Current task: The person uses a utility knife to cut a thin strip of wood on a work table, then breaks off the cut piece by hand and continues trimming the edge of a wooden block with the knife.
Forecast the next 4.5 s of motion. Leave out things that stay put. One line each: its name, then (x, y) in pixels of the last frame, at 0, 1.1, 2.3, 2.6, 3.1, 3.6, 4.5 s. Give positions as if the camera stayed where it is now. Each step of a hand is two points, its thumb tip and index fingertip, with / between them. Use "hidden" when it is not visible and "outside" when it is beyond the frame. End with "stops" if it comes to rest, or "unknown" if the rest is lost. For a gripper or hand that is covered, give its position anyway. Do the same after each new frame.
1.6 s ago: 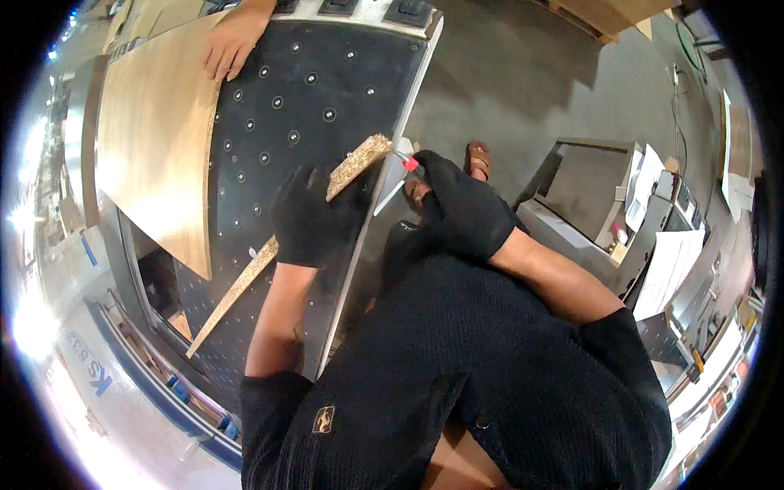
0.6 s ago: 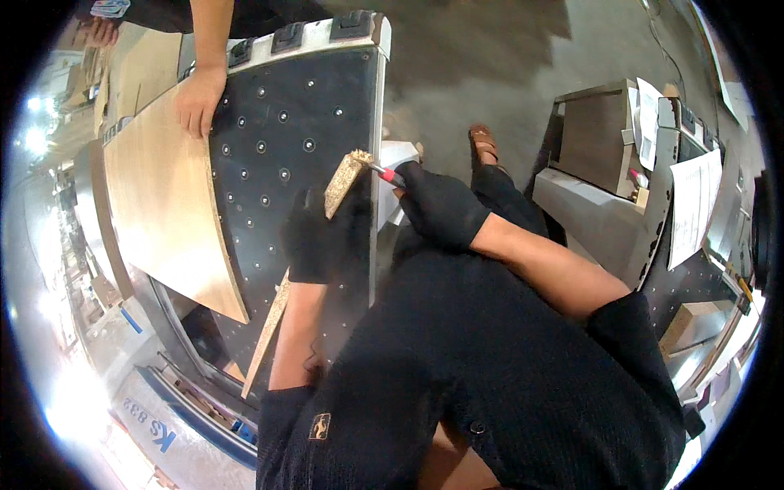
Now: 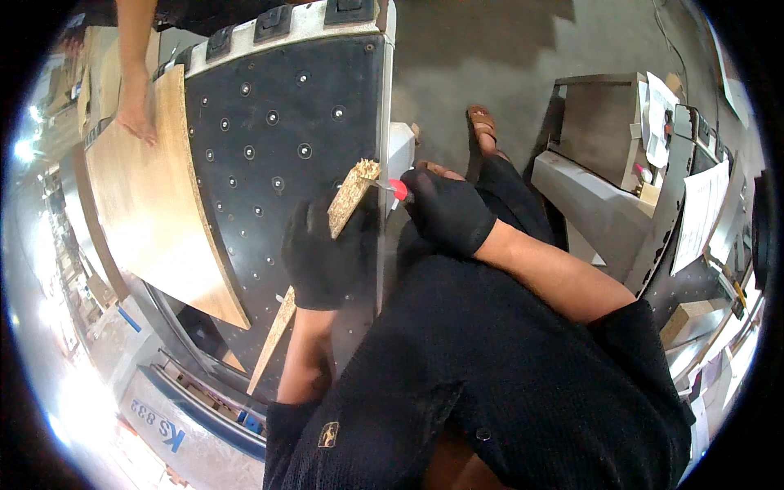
red and black utility knife: (404, 191) (395, 177) (420, 179) (417, 182) (399, 179) (411, 185) (411, 163)
right hand: (411, 203)/(409, 188) (402, 196)/(409, 182) (434, 204)/(439, 180) (414, 203)/(419, 186) (415, 199)/(409, 179) (406, 199)/(401, 177) (407, 184)/(408, 158)

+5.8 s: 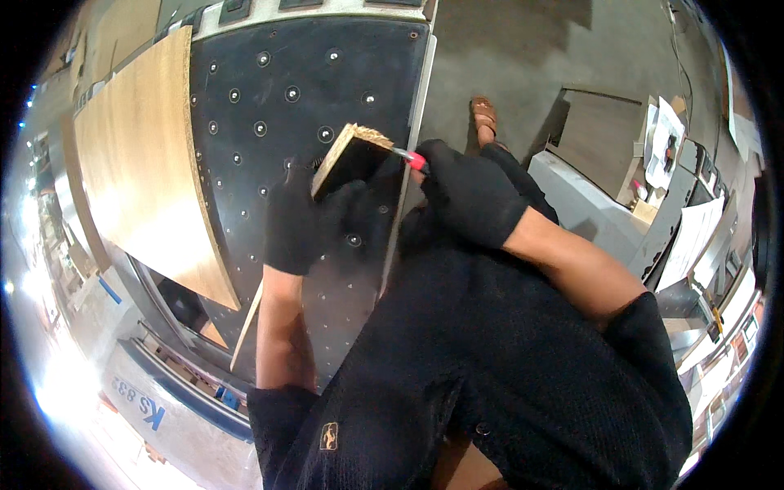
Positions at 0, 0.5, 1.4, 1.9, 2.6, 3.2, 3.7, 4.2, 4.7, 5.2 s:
long tapered particleboard strip: (306, 223) (336, 215) (335, 215) (328, 209) (317, 214) (313, 212) (309, 216) (305, 220) (305, 222) (306, 182)
red and black utility knife: (421, 164) (439, 182) (433, 177) (430, 167) (425, 176) (427, 147) (446, 153) (472, 203) (504, 154) (568, 102)
left hand: (356, 186)/(329, 152) (375, 184)/(350, 138) (380, 185)/(351, 134) (379, 182)/(347, 129) (345, 180)/(347, 150) (340, 171)/(337, 141) (347, 170)/(339, 142) (352, 165)/(334, 137) (353, 162)/(335, 135) (380, 111)/(353, 92)
right hand: (423, 182)/(425, 162) (446, 201)/(446, 173) (435, 192)/(433, 169) (429, 182)/(426, 160) (430, 194)/(429, 169) (420, 169)/(422, 144) (430, 170)/(435, 145) (479, 245)/(482, 215) (517, 187)/(509, 181) (529, 176)/(538, 132)

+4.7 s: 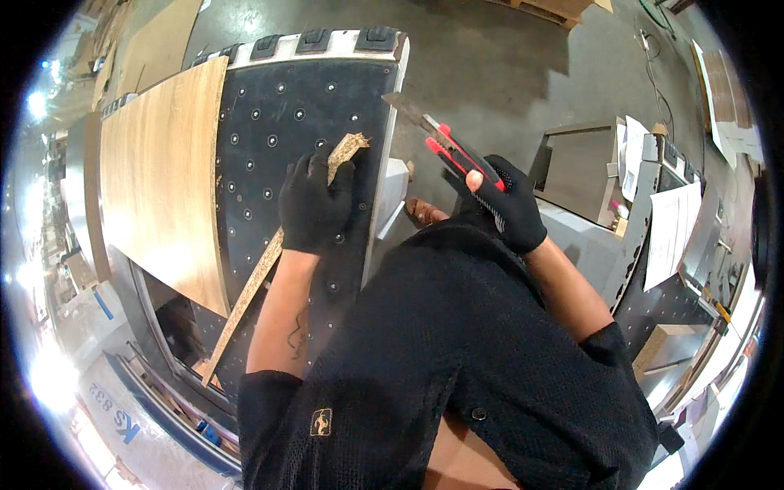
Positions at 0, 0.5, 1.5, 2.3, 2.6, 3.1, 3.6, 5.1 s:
long tapered particleboard strip: (298, 213) (302, 179) (305, 172) (307, 175) (307, 177) (305, 174) (305, 184) (316, 194)
red and black utility knife: (456, 152) (487, 92) (460, 77) (423, 133) (424, 129) (413, 132) (456, 89) (549, 136)
left hand: (340, 166)/(328, 146) (362, 128)/(343, 114) (363, 124)/(344, 112) (365, 125)/(346, 110) (366, 127)/(346, 118) (364, 130)/(343, 119) (358, 133)/(342, 114) (360, 142)/(347, 119)
right hand: (467, 173)/(466, 179) (464, 149)/(469, 120) (455, 146)/(462, 129) (450, 162)/(454, 146) (452, 172)/(455, 158) (442, 174)/(444, 156) (476, 122)/(477, 101) (474, 150)/(475, 126)

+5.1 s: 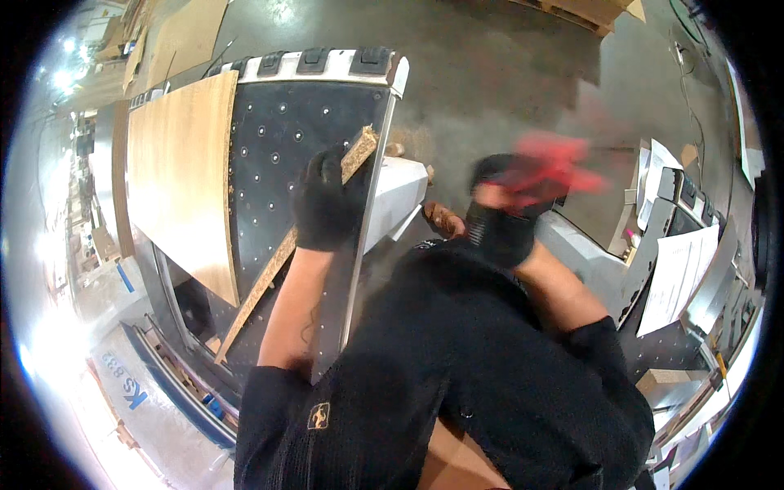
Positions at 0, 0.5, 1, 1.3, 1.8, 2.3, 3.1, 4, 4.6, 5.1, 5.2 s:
red and black utility knife: (537, 174) (419, 145) (419, 161) (449, 164) (433, 123) (410, 157) (552, 146) (530, 148) (528, 125) (414, 158) (485, 119)
right hand: (453, 186)/(458, 160) (444, 190)/(446, 173) (441, 203)/(443, 190) (444, 190)/(448, 164) (446, 187)/(451, 164) (432, 191)/(436, 173) (451, 171)/(458, 144) (450, 191)/(452, 165) (454, 186)/(457, 157) (449, 199)/(451, 181) (451, 175)/(461, 158)

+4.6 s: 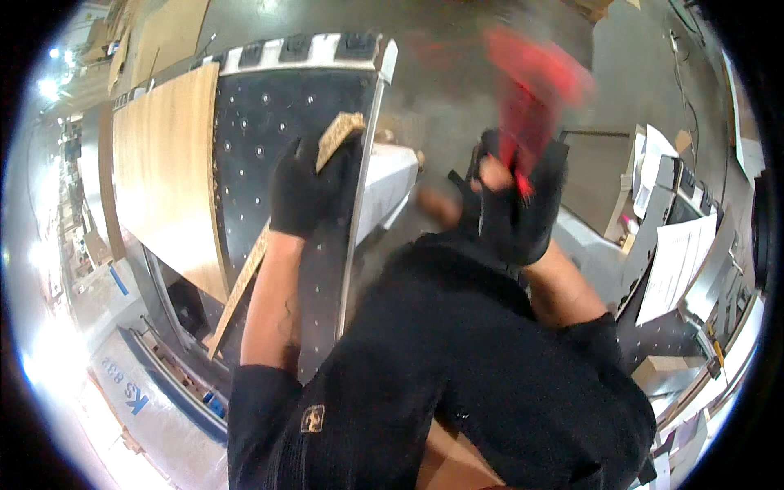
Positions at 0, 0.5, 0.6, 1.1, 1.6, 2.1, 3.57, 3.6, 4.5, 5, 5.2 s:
long tapered particleboard strip: (289, 201) (290, 204) (290, 194) (291, 202) (291, 202) (289, 197) (308, 196) (307, 195) (295, 194) stops
red and black utility knife: (529, 113) (407, 146) (483, 105) (409, 148) (445, 153) (431, 127) (423, 160) (423, 158) (577, 122) (407, 136) (461, 130)
left hand: (340, 153)/(325, 134) (344, 155)/(330, 135) (341, 150)/(328, 130) (342, 155)/(328, 136) (341, 154)/(329, 135) (337, 155)/(325, 134) (331, 174)/(295, 139) (328, 174)/(295, 137) (342, 151)/(319, 131) stops
right hand: (451, 176)/(454, 146) (444, 189)/(446, 170) (448, 165)/(459, 147) (440, 191)/(443, 176) (445, 191)/(451, 171) (440, 177)/(448, 161) (442, 192)/(437, 175) (443, 190)/(438, 173) (453, 153)/(451, 136) (448, 172)/(446, 157) (452, 174)/(451, 154)

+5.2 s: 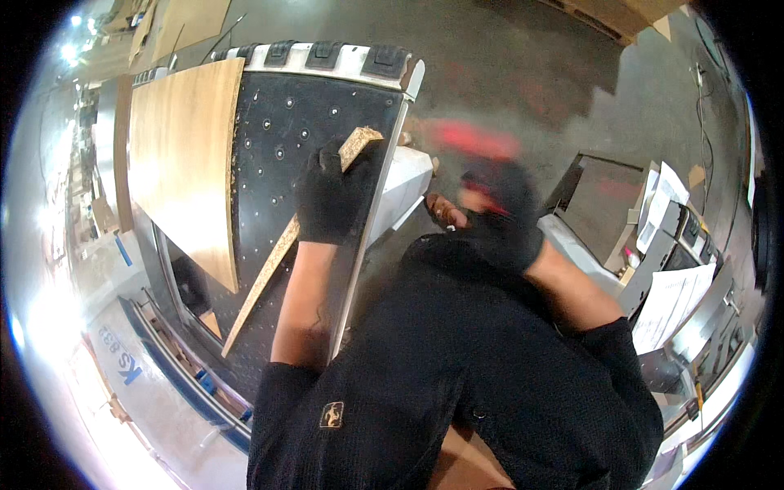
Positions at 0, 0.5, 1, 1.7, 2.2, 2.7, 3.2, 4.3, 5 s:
red and black utility knife: (475, 162) (416, 145) (412, 182) (428, 168) (484, 172) (437, 155) (435, 166) (461, 167) (428, 167)
right hand: (461, 204)/(462, 184) (450, 190)/(451, 176) (446, 215)/(448, 200) (455, 199)/(458, 185) (461, 186)/(464, 168) (460, 199)/(463, 187) (455, 197)/(457, 183) (459, 192)/(465, 181) (449, 197)/(456, 192)

